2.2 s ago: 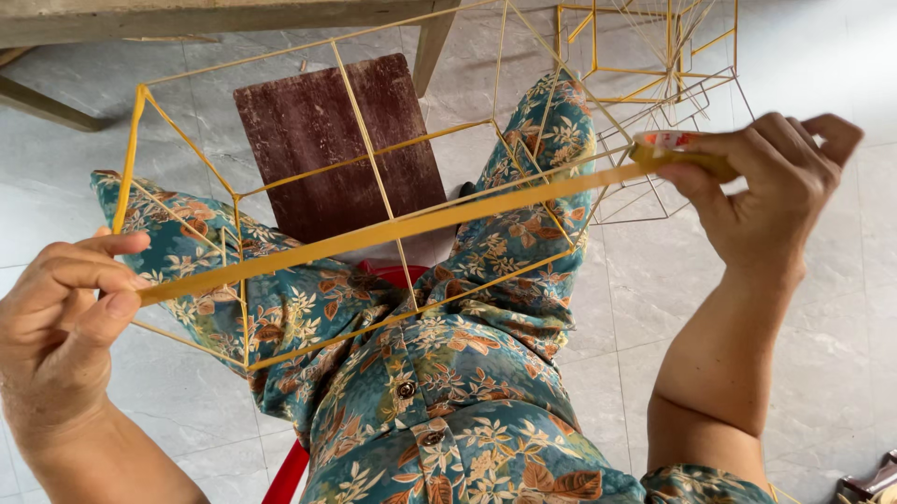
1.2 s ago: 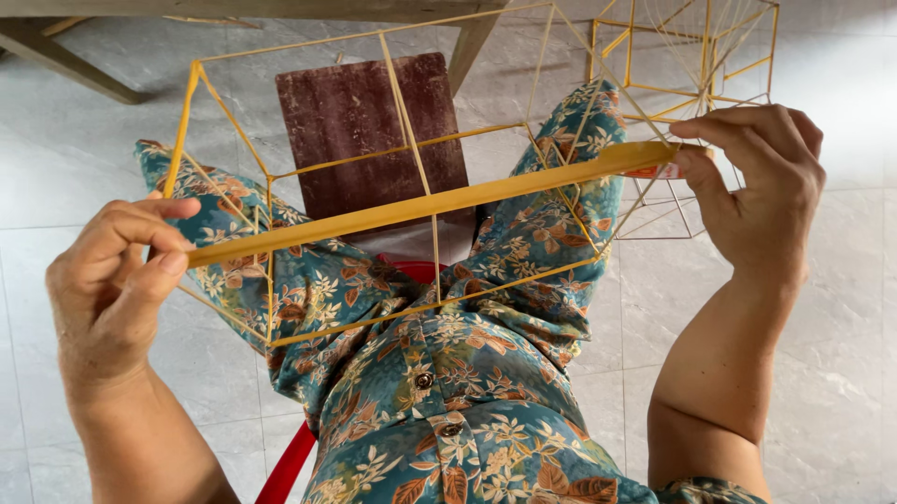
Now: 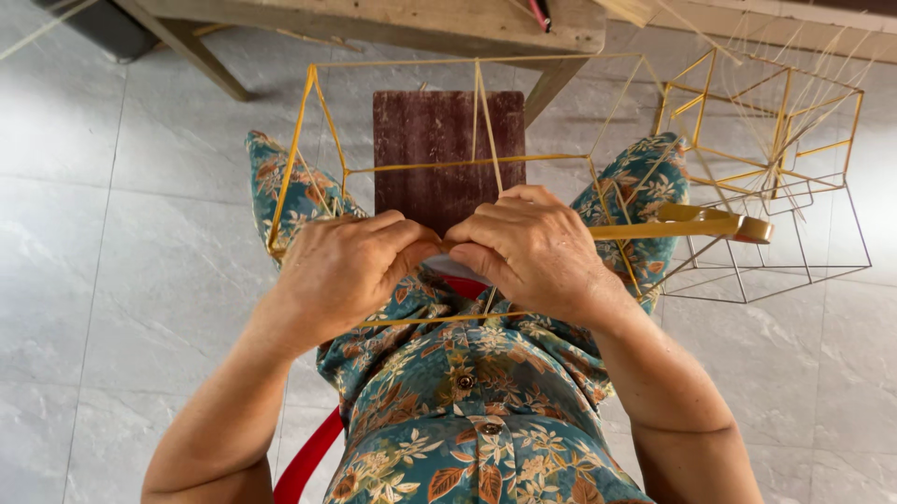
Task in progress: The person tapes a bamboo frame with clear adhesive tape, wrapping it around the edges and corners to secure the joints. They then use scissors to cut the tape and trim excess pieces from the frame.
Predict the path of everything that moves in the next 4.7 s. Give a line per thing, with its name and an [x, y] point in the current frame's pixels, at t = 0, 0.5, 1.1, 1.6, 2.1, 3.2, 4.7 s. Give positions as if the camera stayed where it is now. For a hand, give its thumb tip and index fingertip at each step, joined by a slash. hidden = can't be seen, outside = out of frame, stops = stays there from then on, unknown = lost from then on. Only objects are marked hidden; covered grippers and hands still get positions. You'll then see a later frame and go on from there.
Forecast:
house-shaped bamboo frame with yellow taped edges: [469, 193] [546, 199] [558, 190] [544, 195] [513, 193] [627, 232] [458, 179]
roll of yellowish clear tape: [715, 224] [715, 224] [715, 224] [715, 224] [721, 239] [626, 357] [711, 263]
left hand: [431, 253]/[417, 246] [467, 251]/[462, 243] [587, 260]/[591, 236] [650, 287]/[684, 229] [755, 270]/[725, 252] [560, 395]/[523, 347] [353, 259]/[346, 248]
right hand: [455, 254]/[459, 239] [545, 267]/[552, 238] [611, 289]/[647, 221] [716, 264]/[773, 214] [723, 265]/[744, 237] [641, 339]/[682, 327] [677, 302]/[730, 274]

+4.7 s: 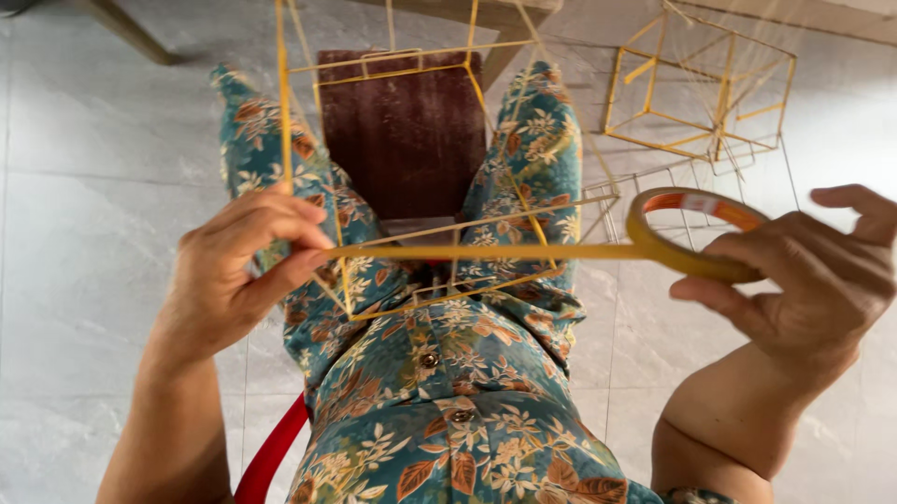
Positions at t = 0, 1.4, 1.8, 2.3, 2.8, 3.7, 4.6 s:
house-shaped bamboo frame with yellow taped edges: [435, 154] [462, 153] [460, 162] [469, 171] [505, 162] [583, 176] [515, 154]
roll of yellowish clear tape: [701, 235] [646, 191] [633, 200] [617, 211] [601, 221] [690, 311] [432, 193]
left hand: [320, 250]/[311, 238] [363, 258]/[359, 246] [444, 270]/[437, 261] [454, 278]/[440, 282] [542, 271]/[558, 222] [627, 353]/[577, 346] [299, 176]/[308, 164]
right hand: [666, 277]/[717, 246] [506, 240]/[501, 207] [505, 254]/[506, 239] [504, 293]/[506, 257] [594, 257]/[617, 214] [688, 322]/[669, 285] [423, 212]/[458, 184]

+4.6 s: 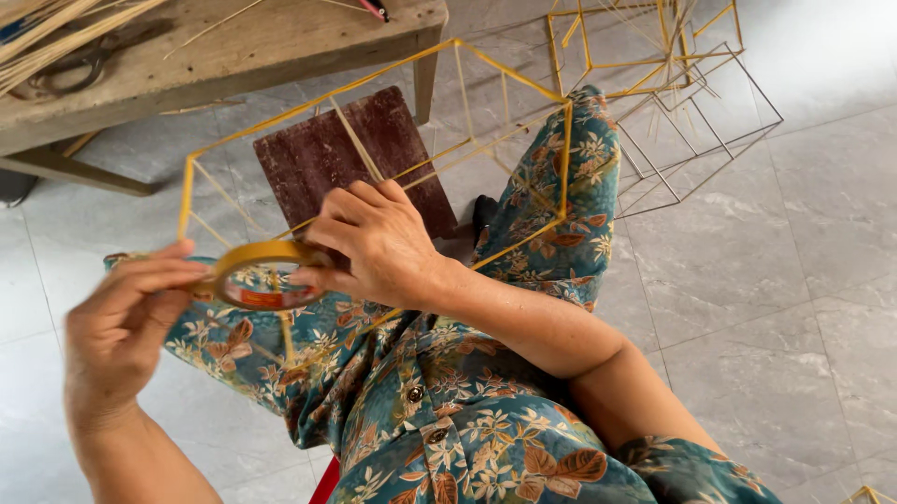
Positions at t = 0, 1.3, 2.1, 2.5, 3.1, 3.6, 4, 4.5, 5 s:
house-shaped bamboo frame with yellow taped edges: [378, 196] [332, 193] [346, 183] [338, 183] [326, 187] [305, 207] [326, 202] [329, 198] [334, 192]
roll of yellowish clear tape: [271, 276] [553, 79] [578, 49] [559, 54] stops
left hand: [187, 289]/[192, 276] [182, 295]/[183, 292] [192, 296]/[189, 299] [187, 289]/[188, 291] [177, 299]/[183, 295] [198, 304]/[195, 274] [277, 257]/[268, 253] [281, 257]/[272, 245] [292, 254]/[266, 264]
right hand: [296, 284]/[319, 249] [533, 103]/[545, 78] [559, 69]/[568, 56] [539, 66]/[534, 56] [292, 240]/[290, 226] [281, 247]/[276, 238] [296, 251]/[289, 224] [293, 242]/[297, 225] [382, 178]/[384, 166]

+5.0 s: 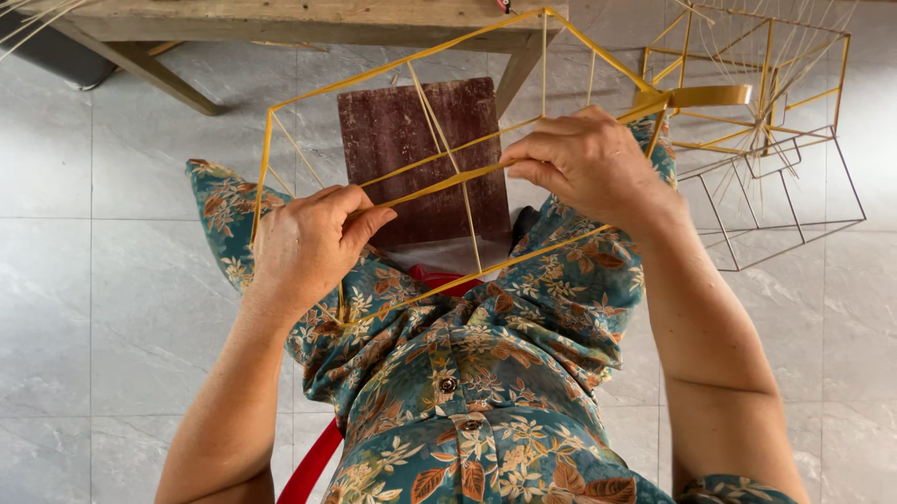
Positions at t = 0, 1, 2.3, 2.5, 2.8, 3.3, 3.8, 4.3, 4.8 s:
house-shaped bamboo frame with yellow taped edges: [451, 168] [462, 161] [448, 158] [443, 163] [439, 162] [441, 159] [428, 152] [433, 145] [423, 147]
roll of yellowish clear tape: [698, 98] [698, 98] hidden hidden [624, 155] [601, 155] [598, 157] [659, 151] [661, 145]
left hand: [391, 217]/[364, 219] [558, 149]/[562, 148] [654, 103]/[644, 88] [661, 110]/[646, 102] [618, 142]/[603, 118] [372, 210]/[359, 197] [406, 151]/[392, 113] [640, 148]/[631, 129] [649, 137]/[619, 128]
right hand: [502, 168]/[506, 157] [590, 151]/[590, 107] [663, 117]/[672, 88] [653, 131]/[658, 105] [643, 144]/[652, 117] [641, 149]/[649, 122] [629, 160]/[641, 133] [647, 170]/[638, 154] [669, 169]/[655, 155]

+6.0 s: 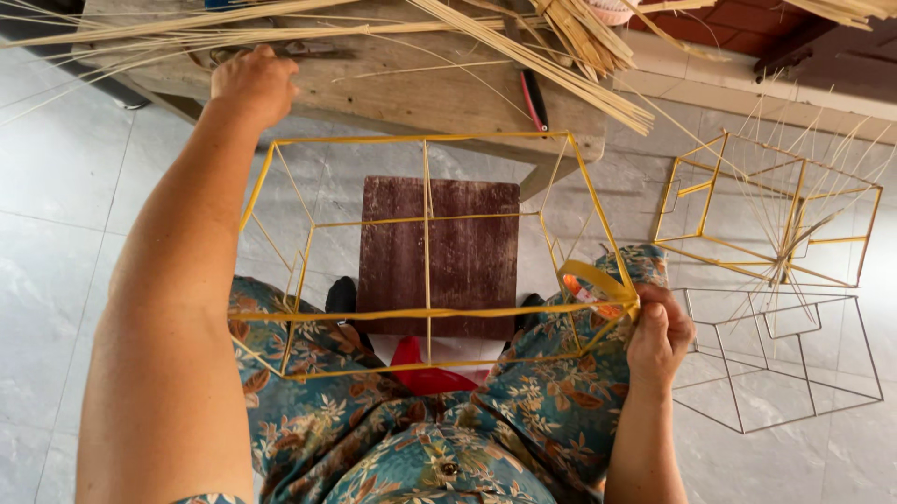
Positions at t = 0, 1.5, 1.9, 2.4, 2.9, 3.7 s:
roll of yellowish clear tape: [596, 288] [639, 353] [613, 308] [598, 282] [676, 286] [679, 191]
dark metal scissors: [280, 53] [643, 360] outside [722, 498] [739, 500] outside
left hand: [315, 82]/[315, 61] [609, 245]/[588, 250] [809, 452]/[778, 401] [628, 298]/[620, 270] [656, 304]/[675, 287] [724, 187]/[695, 189]
right hand: [657, 306]/[639, 291] [733, 410]/[757, 381] [658, 443]/[733, 410] [630, 458]/[637, 390] [632, 427]/[634, 362] [672, 352]/[712, 327]

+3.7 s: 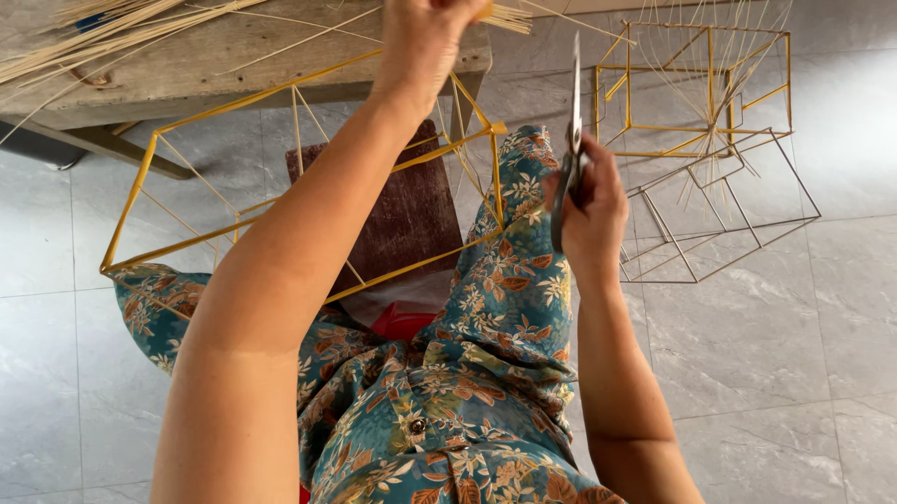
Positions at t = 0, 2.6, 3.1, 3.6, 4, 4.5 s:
house-shaped bamboo frame with yellow taped edges: [322, 185] [367, 183] [349, 153] [383, 201] [371, 203] [377, 237]
roll of yellowish clear tape: [476, 8] hidden outside [105, 317] [120, 310] [205, 383]
dark metal scissors: [572, 154] [637, 94] [591, 36] [505, 62] [499, 120] [474, 201]
right hand: [544, 176]/[568, 140] [548, 128]/[599, 60] [530, 22]/outside [483, 6]/outside [460, 146]/[474, 119] [437, 224]/[447, 195]

